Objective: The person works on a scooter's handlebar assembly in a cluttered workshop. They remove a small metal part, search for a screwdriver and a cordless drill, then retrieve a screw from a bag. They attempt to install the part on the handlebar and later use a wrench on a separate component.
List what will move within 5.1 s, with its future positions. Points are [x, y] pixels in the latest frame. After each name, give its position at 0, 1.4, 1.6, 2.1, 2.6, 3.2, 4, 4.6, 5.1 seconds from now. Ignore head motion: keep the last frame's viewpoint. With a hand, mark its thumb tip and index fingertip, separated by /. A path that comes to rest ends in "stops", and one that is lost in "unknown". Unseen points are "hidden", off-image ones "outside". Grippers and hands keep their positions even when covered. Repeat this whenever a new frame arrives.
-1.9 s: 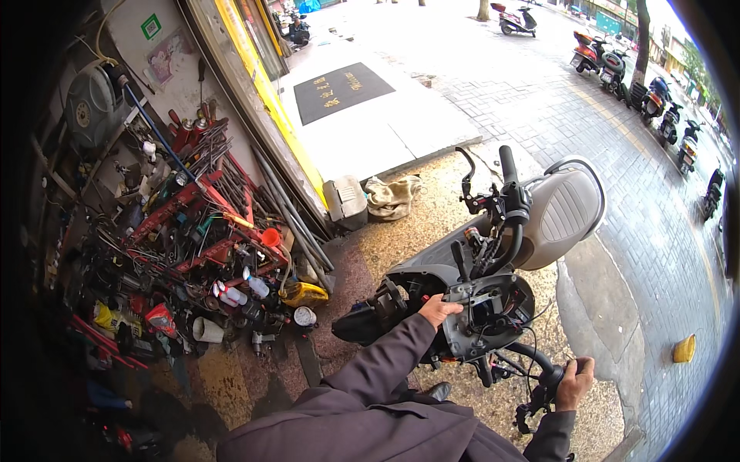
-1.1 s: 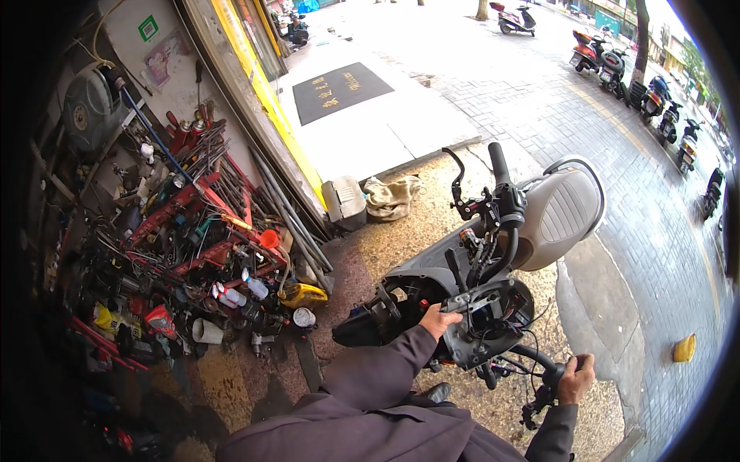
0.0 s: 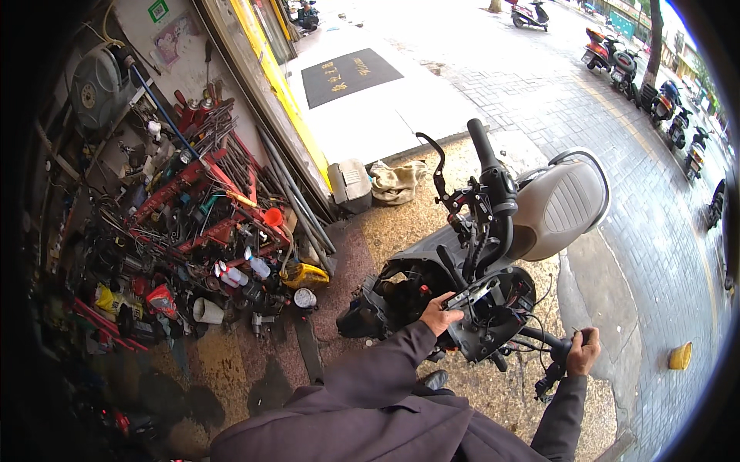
small metal bolt: hidden [430, 354] [417, 349] [409, 339] [423, 347] [428, 341] [432, 350] [425, 350] [436, 353]
left hand: [461, 314]/[461, 296] [427, 351]/[430, 354] [419, 344]/[420, 349] [399, 332]/[405, 334] [413, 340]/[420, 342] [414, 331]/[417, 333] [426, 339]/[425, 337] [416, 345]/[417, 343] [425, 347]/[426, 345]
right hand: [581, 333]/[582, 336] [427, 357]/[432, 351] [413, 356]/[419, 349] [415, 353]/[415, 345] [420, 357]/[423, 349] [456, 355]/[458, 351] [438, 353]/[441, 351] [431, 358]/[434, 353] [442, 362]/[445, 359]

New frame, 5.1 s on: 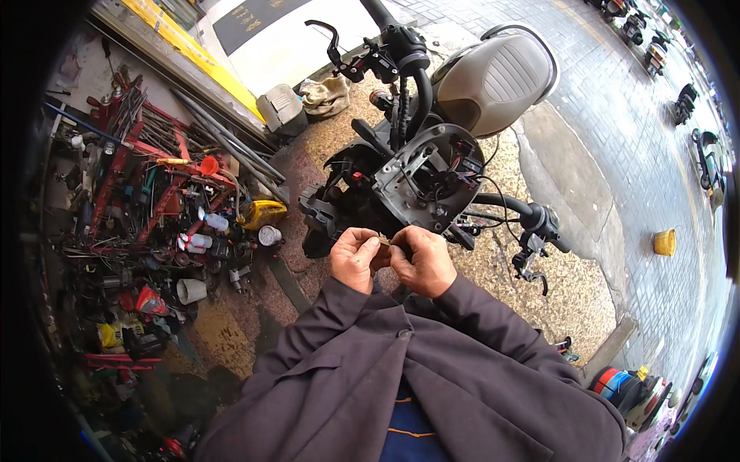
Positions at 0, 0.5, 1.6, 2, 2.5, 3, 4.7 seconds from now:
small metal bolt: [385, 241] [388, 244] [330, 298] [333, 286] [334, 282] [334, 282] [343, 284]
left hand: [372, 238]/[373, 235] [377, 242]/[379, 240] [339, 295]/[341, 291] [340, 287]/[342, 284] [344, 292]/[346, 291] stops
right hand: [394, 250]/[397, 245] [394, 251]/[398, 246] [330, 311]/[330, 306] [337, 305]/[337, 293] [345, 307]/[343, 293] [347, 305]/[343, 290] [346, 288]/[341, 282]

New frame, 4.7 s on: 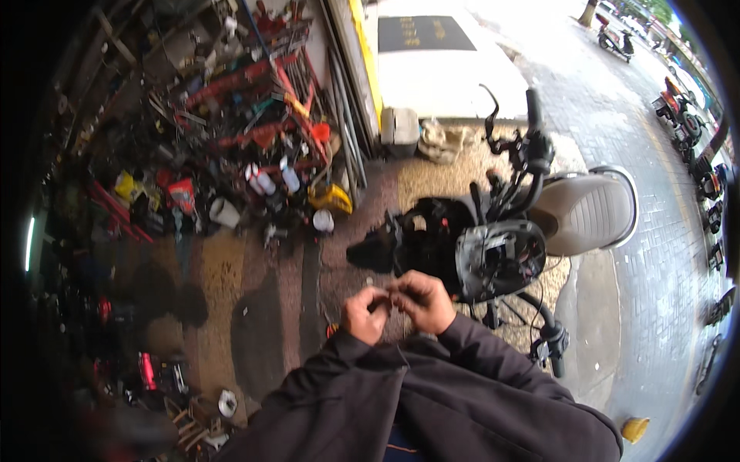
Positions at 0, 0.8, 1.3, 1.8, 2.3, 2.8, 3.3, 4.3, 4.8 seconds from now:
small metal bolt: [390, 293] [376, 295] [368, 306] [326, 308] [293, 297] [266, 250] [250, 202] [222, 119] [206, 89]
left hand: [387, 300]/[387, 299] [370, 299]/[370, 297] [363, 308]/[363, 305] [326, 311]/[319, 307] [294, 301]/[292, 297] [268, 253]/[267, 254] [250, 204]/[248, 204] [222, 120]/[221, 120] [205, 90]/[206, 90]
right hand: [392, 297]/[391, 290] [385, 301]/[384, 294] [374, 307]/[370, 301] [328, 307]/[335, 308] [291, 296]/[299, 295] [266, 249]/[268, 245] [249, 201]/[253, 198] [223, 97]/[230, 91] [250, 67]/[249, 51]

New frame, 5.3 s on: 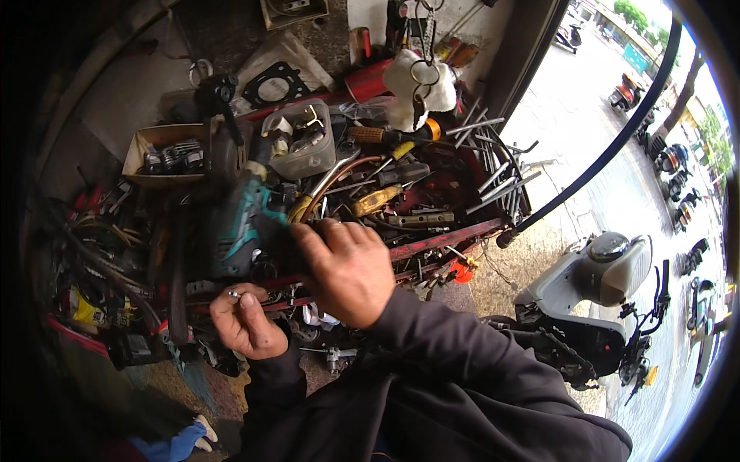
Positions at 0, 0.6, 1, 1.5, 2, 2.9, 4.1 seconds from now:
small metal bolt: [234, 295] [236, 274] [237, 278] [238, 277] [238, 277] stops
black screwdriver with orange accents: [402, 174] [402, 174] [402, 174] [402, 155] [400, 156] [400, 156] hidden
worn yellow-handled screwdriver: [376, 201] [376, 201] [376, 201] [373, 176] [371, 215] hidden [423, 207]
metal tubular socket wrench: [428, 218] [428, 218] [428, 218] [419, 158] [411, 157] stops
left hand: [244, 296]/[237, 288] [244, 278]/[240, 269] [247, 279]/[240, 269] stops
right hand: [311, 271]/[301, 222] [323, 281]/[322, 237] [398, 252]/[401, 246] [437, 185]/[425, 176] [387, 219]/[375, 218] [430, 234]/[408, 225] [407, 183]/[388, 159]

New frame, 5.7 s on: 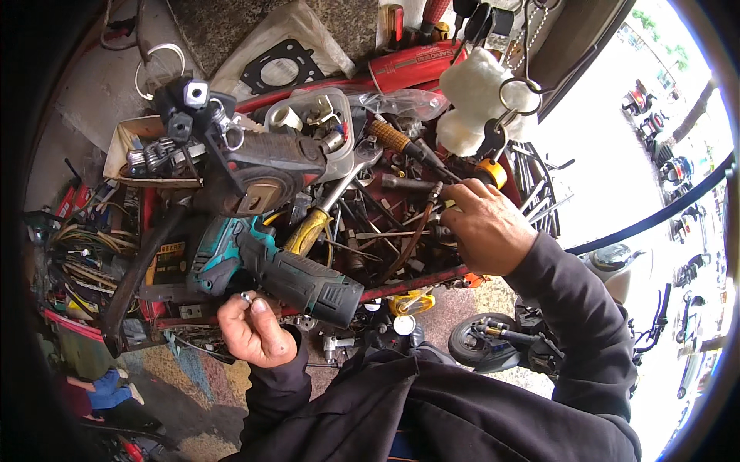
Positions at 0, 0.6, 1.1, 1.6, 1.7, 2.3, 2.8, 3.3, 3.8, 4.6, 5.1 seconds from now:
small metal bolt: [246, 297] [242, 300] [239, 299] [236, 298] [236, 299] [231, 302] [224, 307] [223, 310] stops
black screwdriver with orange accents: hidden [517, 225] [504, 171] [531, 201] [521, 226] [526, 199] [529, 203] [528, 219] [524, 219] [519, 217] [522, 209]
orange rubber hose: [416, 237] [401, 220] stops
left hand: [254, 303]/[247, 294] [252, 304]/[243, 296] [247, 302]/[240, 294] [243, 302]/[234, 292] [243, 303]/[234, 292] [242, 306]/[239, 299] [237, 310]/[228, 299] [232, 311]/[225, 303] [231, 311]/[222, 300] [233, 312]/[225, 301] [234, 316]/[225, 304]
right hand: [465, 239]/[451, 222] [519, 235]/[520, 225] [512, 182]/[512, 167] [539, 205]/[539, 195] [532, 223]/[532, 212] [529, 207]/[532, 195] [535, 209]/[536, 199] [537, 222]/[538, 210] [532, 222]/[533, 210] [525, 222]/[525, 210] [529, 226]/[529, 209]

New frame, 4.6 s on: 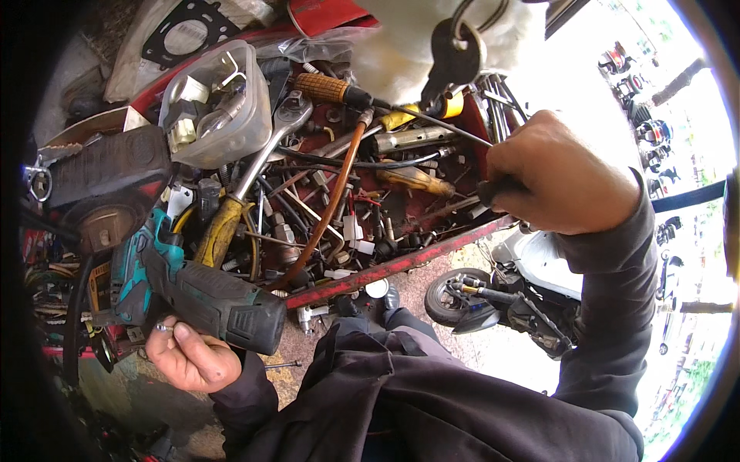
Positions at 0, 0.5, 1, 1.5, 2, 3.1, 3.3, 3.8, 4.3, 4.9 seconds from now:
small metal bolt: [163, 328] [165, 331] [168, 328] [177, 327] [178, 327] [175, 327] stops
black screwdriver with orange accents: [498, 188] [506, 182] [486, 174] [439, 221] [473, 179] [496, 142] [517, 145] [511, 143] [522, 148] [537, 134]
left hand: [173, 328]/[162, 318] [175, 333]/[164, 320] [178, 329]/[169, 317] [185, 329]/[174, 319] [189, 329]/[177, 320] [184, 328]/[173, 318] [184, 329]/[175, 318] [184, 330]/[173, 319] stops
right hand: [504, 191]/[505, 177] [512, 201]/[512, 178] [498, 181]/[486, 156] [444, 256]/[419, 209] [460, 207]/[447, 174] [470, 154]/[481, 141] [479, 158]/[496, 148] [464, 154]/[482, 145] [485, 176]/[496, 157] [494, 141]/[498, 120]

